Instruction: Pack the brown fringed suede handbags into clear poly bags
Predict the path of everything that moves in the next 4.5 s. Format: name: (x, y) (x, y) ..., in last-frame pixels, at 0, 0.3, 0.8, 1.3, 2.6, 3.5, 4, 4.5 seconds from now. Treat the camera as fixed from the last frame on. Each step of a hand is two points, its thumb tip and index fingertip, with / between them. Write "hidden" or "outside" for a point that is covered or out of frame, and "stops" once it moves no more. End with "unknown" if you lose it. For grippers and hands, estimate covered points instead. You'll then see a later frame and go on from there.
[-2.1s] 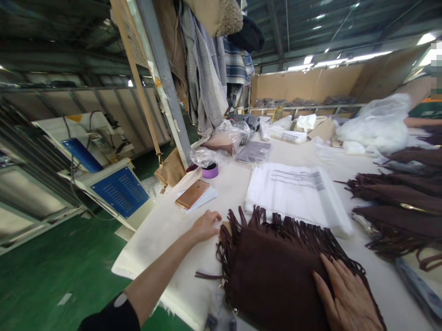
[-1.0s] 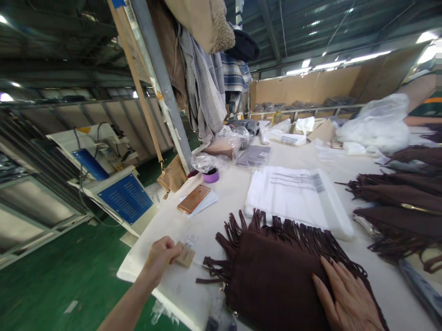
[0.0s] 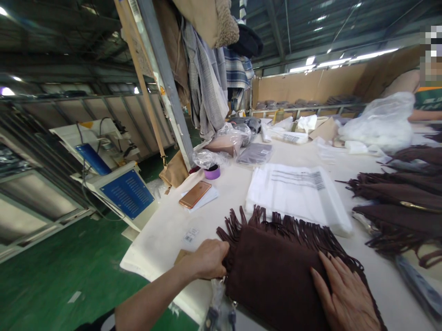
left hand: (220, 275)/(224, 265) (214, 239)/(220, 241) (215, 268)/(219, 269) (215, 266)/(214, 265) (215, 251)/(218, 254) (218, 276)/(221, 276) (211, 254)/(213, 259) (198, 275)/(202, 278)

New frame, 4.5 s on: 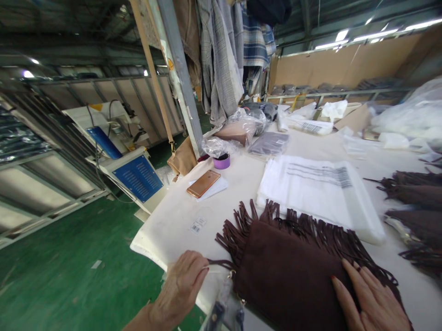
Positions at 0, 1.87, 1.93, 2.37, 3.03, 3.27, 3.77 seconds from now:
brown fringed suede handbag: (296, 274) (292, 270) (291, 270) (312, 290) (312, 285) (313, 269) (316, 251)
left hand: (207, 268)/(211, 271) (236, 226)/(246, 223) (234, 222)/(246, 218) (293, 281)/(286, 242) (258, 221)/(249, 225) (273, 219)/(272, 228) (295, 216)/(298, 215)

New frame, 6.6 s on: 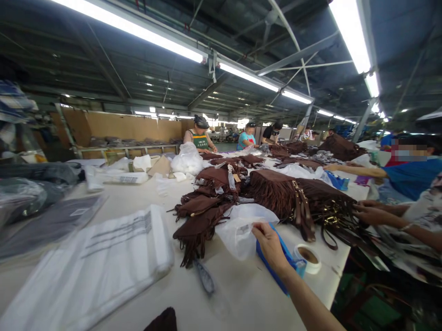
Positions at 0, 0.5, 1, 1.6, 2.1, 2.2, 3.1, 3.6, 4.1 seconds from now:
brown fringed suede handbag: (162, 323) (162, 323) (162, 323) (162, 323) (162, 323) (162, 323) outside outside outside
small clear plastic sheet: (250, 234) (191, 328) outside outside outside outside outside outside outside
right hand: (250, 225)/(250, 231) (205, 310)/(214, 321) outside outside outside outside outside outside outside

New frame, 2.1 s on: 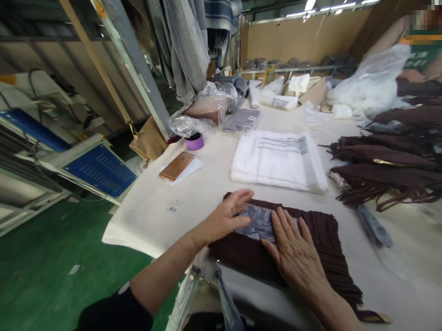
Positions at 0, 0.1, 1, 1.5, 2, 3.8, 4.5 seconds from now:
brown fringed suede handbag: (276, 244) (276, 244) (283, 248) (278, 244) (278, 235) (264, 204) (264, 204)
left hand: (247, 223)/(251, 194) (227, 213)/(229, 193) (214, 270)/(211, 280) (239, 254)/(237, 257) (245, 216)/(238, 226) (258, 174)/(261, 167) (264, 172)/(266, 164)
right hand: (263, 240)/(271, 213) (263, 240)/(271, 214) (264, 239)/(272, 214) (290, 239)/(282, 216) (276, 244)/(274, 220) (373, 198)/(382, 211) (290, 172)/(289, 172)

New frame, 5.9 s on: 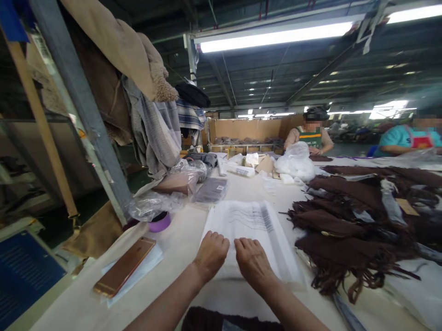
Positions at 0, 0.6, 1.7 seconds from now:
left hand: (222, 244)/(222, 249) (207, 249)/(209, 257) (185, 256)/(182, 257)
right hand: (239, 249)/(234, 249) (245, 257)/(245, 255) (295, 263)/(296, 265)

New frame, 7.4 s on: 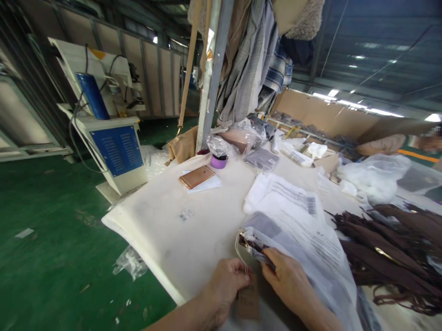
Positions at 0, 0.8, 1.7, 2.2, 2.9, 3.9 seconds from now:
brown fringed suede handbag: (287, 257) (282, 254) (288, 254) (289, 254) (286, 255) (276, 253)
clear printed poly bag: (304, 256) (298, 251) (305, 253) (308, 254) (305, 255) (267, 254)
left hand: (252, 282)/(255, 277) (250, 248)/(252, 233) (252, 222)/(260, 229) (255, 226)/(262, 235) (241, 233)/(239, 237) unknown
right hand: (266, 262)/(262, 265) (267, 263)/(264, 266) (270, 264)/(267, 268) (271, 267)/(264, 266) (270, 265)/(261, 261) (264, 308)/(258, 283)

